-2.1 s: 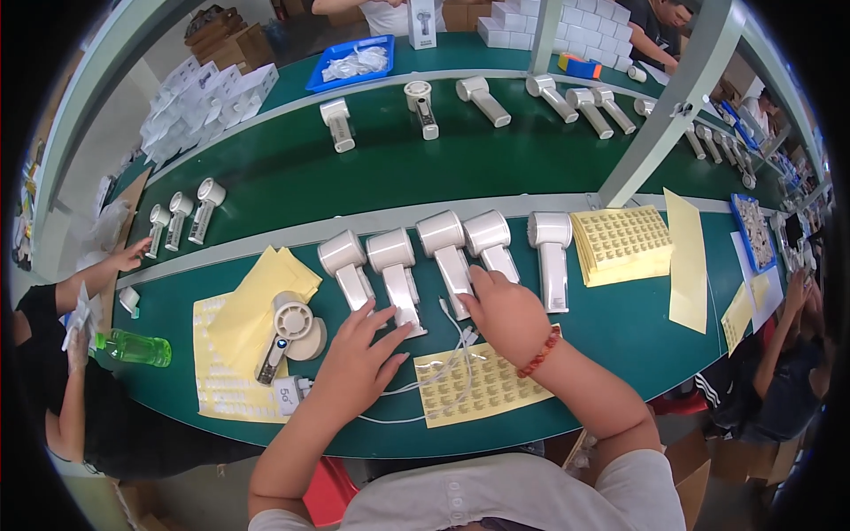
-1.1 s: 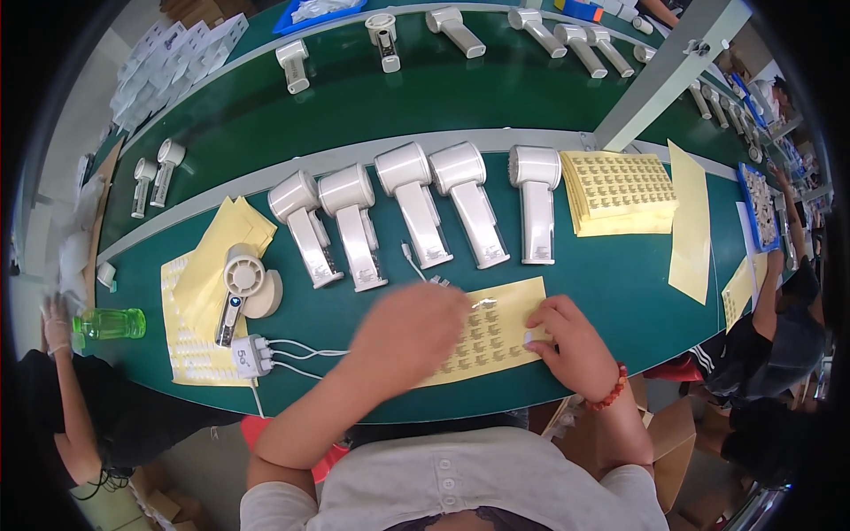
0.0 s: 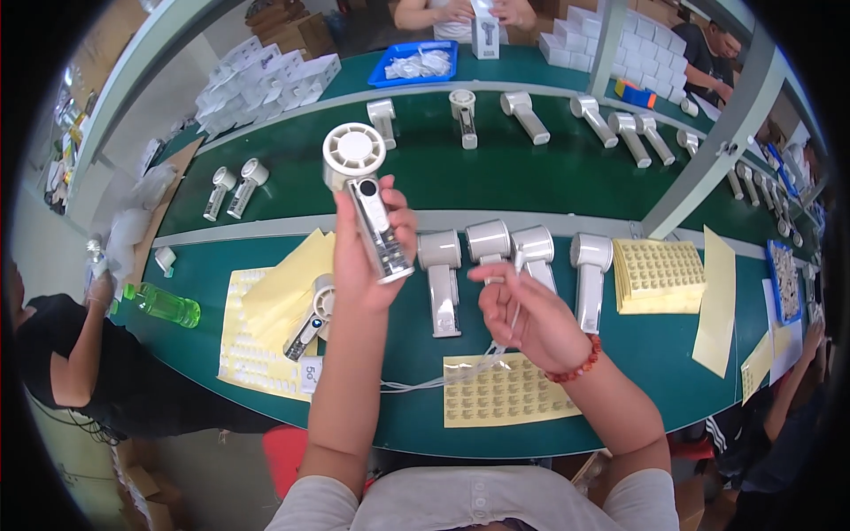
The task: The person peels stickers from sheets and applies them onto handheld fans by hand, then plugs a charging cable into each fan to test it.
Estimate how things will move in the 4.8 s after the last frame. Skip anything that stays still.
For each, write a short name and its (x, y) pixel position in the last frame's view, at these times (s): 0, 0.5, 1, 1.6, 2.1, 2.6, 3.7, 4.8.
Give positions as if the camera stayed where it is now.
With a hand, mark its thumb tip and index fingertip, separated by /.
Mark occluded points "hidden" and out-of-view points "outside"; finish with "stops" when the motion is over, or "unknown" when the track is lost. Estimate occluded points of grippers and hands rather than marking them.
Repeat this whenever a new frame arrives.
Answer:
white handheld fan: (365, 199) (435, 194) (464, 184) (470, 182) (406, 138) (452, 154) stops
white handheld fan: (441, 279) (441, 279) (441, 279) (441, 279) (441, 279) (441, 279) (424, 246) (457, 243)
white charging cable: (497, 348) (488, 358) (460, 373) (490, 361) (400, 398) (396, 409) (471, 365) (464, 371)
left hand: (335, 193)/(385, 179) (402, 185)/(430, 181) (412, 212)/(449, 196) (472, 198)/(468, 169) (410, 162)/(390, 157) (444, 259)/(389, 231) (407, 239)/(420, 222) (445, 241)/(443, 222)
right hand: (511, 273)/(477, 276) (475, 273)/(462, 305) (471, 298)/(455, 331) (472, 277)/(458, 287) (417, 411)/(418, 401) (415, 424)/(416, 413) (452, 292)/(438, 321) (436, 301)/(433, 325)

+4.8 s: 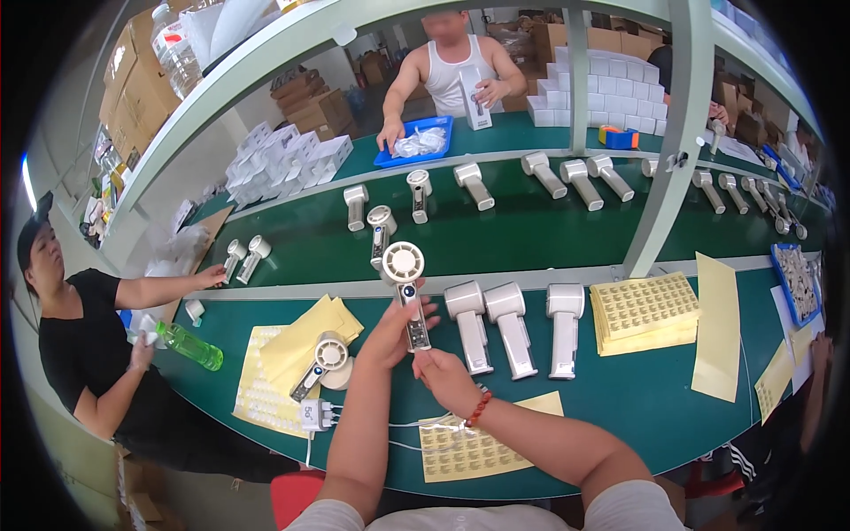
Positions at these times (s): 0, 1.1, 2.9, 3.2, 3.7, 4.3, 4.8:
white handheld fan: (409, 295) (423, 221) stops
white handheld fan: (470, 325) (473, 321) (425, 245) (471, 214) (455, 224) stops
white handheld fan: (511, 327) (511, 327) (511, 327) (511, 327) (511, 326) (409, 297) (418, 296)
white charging cable: (449, 418) (418, 420) (405, 426) (405, 428) (406, 425) (440, 422) (446, 419)
left hand: (422, 300)/(426, 285) (465, 313)/(446, 291) (423, 231)/(437, 238) (475, 220)/(468, 218) (492, 304)/(482, 292) (370, 269)/(408, 262) (416, 280)/(404, 258)
right hand: (418, 353)/(417, 375) (410, 363)/(412, 383) (401, 393)/(404, 408) (408, 370)/(407, 391) (422, 360)/(416, 378) (433, 353)/(425, 376) (438, 350)/(432, 375)

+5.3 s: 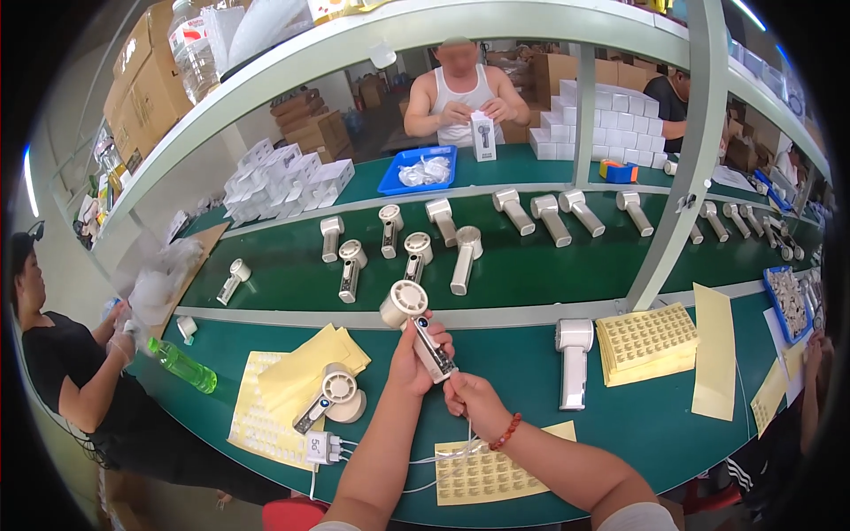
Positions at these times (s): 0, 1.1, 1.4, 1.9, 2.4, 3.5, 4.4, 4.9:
white handheld fan: (420, 329) (517, 250) (500, 268) stops
white handheld fan: (574, 361) (574, 361) (571, 360) (401, 323) (406, 340) (416, 334) (546, 247) (541, 260)
white charging cable: (465, 446) (412, 458) (411, 461) (441, 454) (451, 455) (455, 454) (456, 457) (462, 426)
left hand: (406, 322)/(427, 315) (556, 289)/(526, 253) (567, 341)/(556, 327) (360, 297)/(386, 285) (366, 316)/(396, 303) (404, 322)/(425, 311) (559, 249)/(552, 248) (546, 276)/(526, 261)
right hand: (452, 374)/(447, 399) (429, 390)/(418, 410) (428, 391)/(420, 410) (431, 388)/(425, 415) (437, 389)/(433, 417) (441, 382)/(437, 408) (465, 462)/(467, 448) (477, 426)/(479, 422)

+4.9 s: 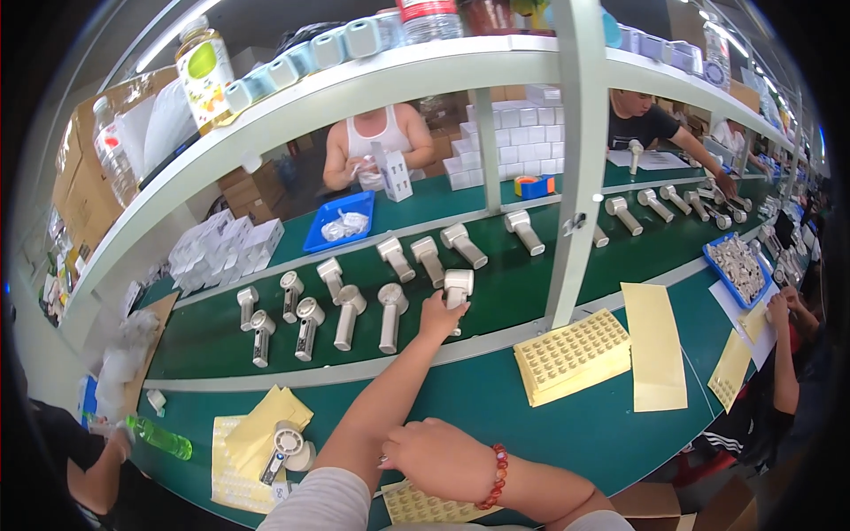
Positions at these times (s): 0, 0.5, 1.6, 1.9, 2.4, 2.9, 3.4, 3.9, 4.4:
white handheld fan: (390, 316) (380, 320) (344, 323) stops
white handheld fan: (456, 295) (418, 305) stops
white handheld fan: (247, 308) (247, 308) (243, 307) (252, 284) (264, 291) (230, 289) (259, 359) (323, 406) (326, 406)
white handheld fan: (291, 295) (291, 295) (291, 295) (291, 295) (288, 290) (252, 289) (299, 369) (361, 409) (358, 412)
white handheld fan: (332, 277) (332, 277) (332, 277) (332, 277) (329, 280) (315, 249) (394, 376) (407, 398) (398, 400)
white handheld fan: (394, 259) (394, 259) (395, 256) (359, 246) (338, 267) (326, 242) (415, 360) (433, 388) (445, 396)
white charging cable: (382, 465) (398, 485) (375, 494) stops
left hand: (467, 307)/(447, 295) (410, 308)/(400, 293) (262, 313)/(254, 321) (280, 283)/(265, 294) (296, 310)/(275, 306) (257, 312)/(247, 315) (297, 404)/(280, 386) (364, 436)/(344, 425) (340, 438)/(343, 425)
right hand: (396, 464)/(399, 460) (409, 451)/(423, 443) (408, 276)/(409, 273) (369, 265)/(372, 265) (329, 292)/(352, 279) (321, 262)/(340, 263) (406, 406)/(428, 387) (411, 427)/(439, 406) (406, 434)/(415, 405)

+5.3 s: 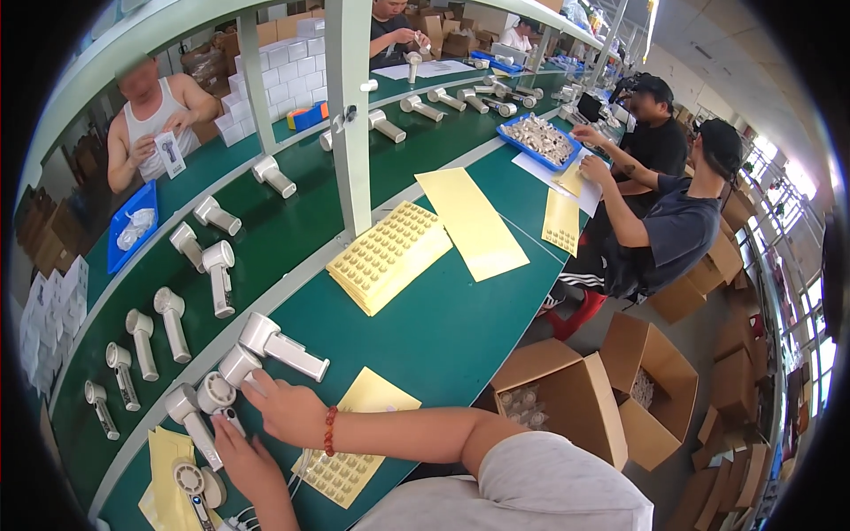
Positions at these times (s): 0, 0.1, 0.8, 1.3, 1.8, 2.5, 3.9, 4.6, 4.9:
white handheld fan: (187, 246) (187, 246) (187, 246) (187, 246) (187, 246) (187, 246) (187, 246) (156, 252) (173, 208)
white handheld fan: (216, 215) (216, 215) (216, 215) (216, 215) (216, 215) (216, 215) (203, 232) (190, 228) (208, 186)
left hand: (249, 444)/(221, 415) (259, 438)/(229, 412) (215, 428)/(182, 419) (217, 448)/(196, 431) (227, 443)/(205, 424) (286, 445)/(252, 408) (302, 464)/(283, 440) (304, 460)/(286, 437) (306, 460)/(291, 439)
right hand: (270, 415)/(250, 383) (266, 419)/(249, 388) (268, 401)/(260, 376) (270, 402)/(260, 377) (271, 405)/(259, 378) (300, 372)/(287, 346) (216, 252)/(209, 255) (168, 256)/(184, 250) (182, 201)/(198, 205)

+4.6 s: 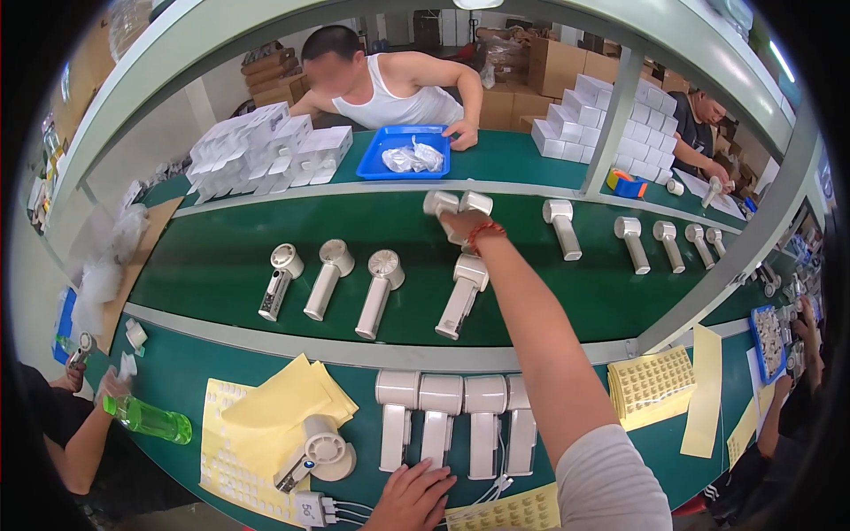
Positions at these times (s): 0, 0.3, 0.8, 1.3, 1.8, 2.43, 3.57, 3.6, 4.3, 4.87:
white handheld fan: (445, 212) (506, 193) (586, 382) (556, 411) stops
white handheld fan: (475, 210) (531, 193) (619, 368) (589, 396) (590, 407) stops
left hand: (443, 503)/(452, 479) (442, 502)/(451, 480) (435, 494)/(446, 474) (432, 493)/(445, 475) outside/(540, 508) (549, 530)/(563, 485) stops
right hand: (439, 218)/(453, 222) (504, 188)/(506, 200) (585, 410)/(605, 394) (536, 438)/(576, 403) (577, 493)/(582, 485) (571, 521)/(577, 516) (601, 441)/(603, 434) (600, 433)/(602, 427) (590, 440)/(591, 436) (568, 518)/(571, 514)

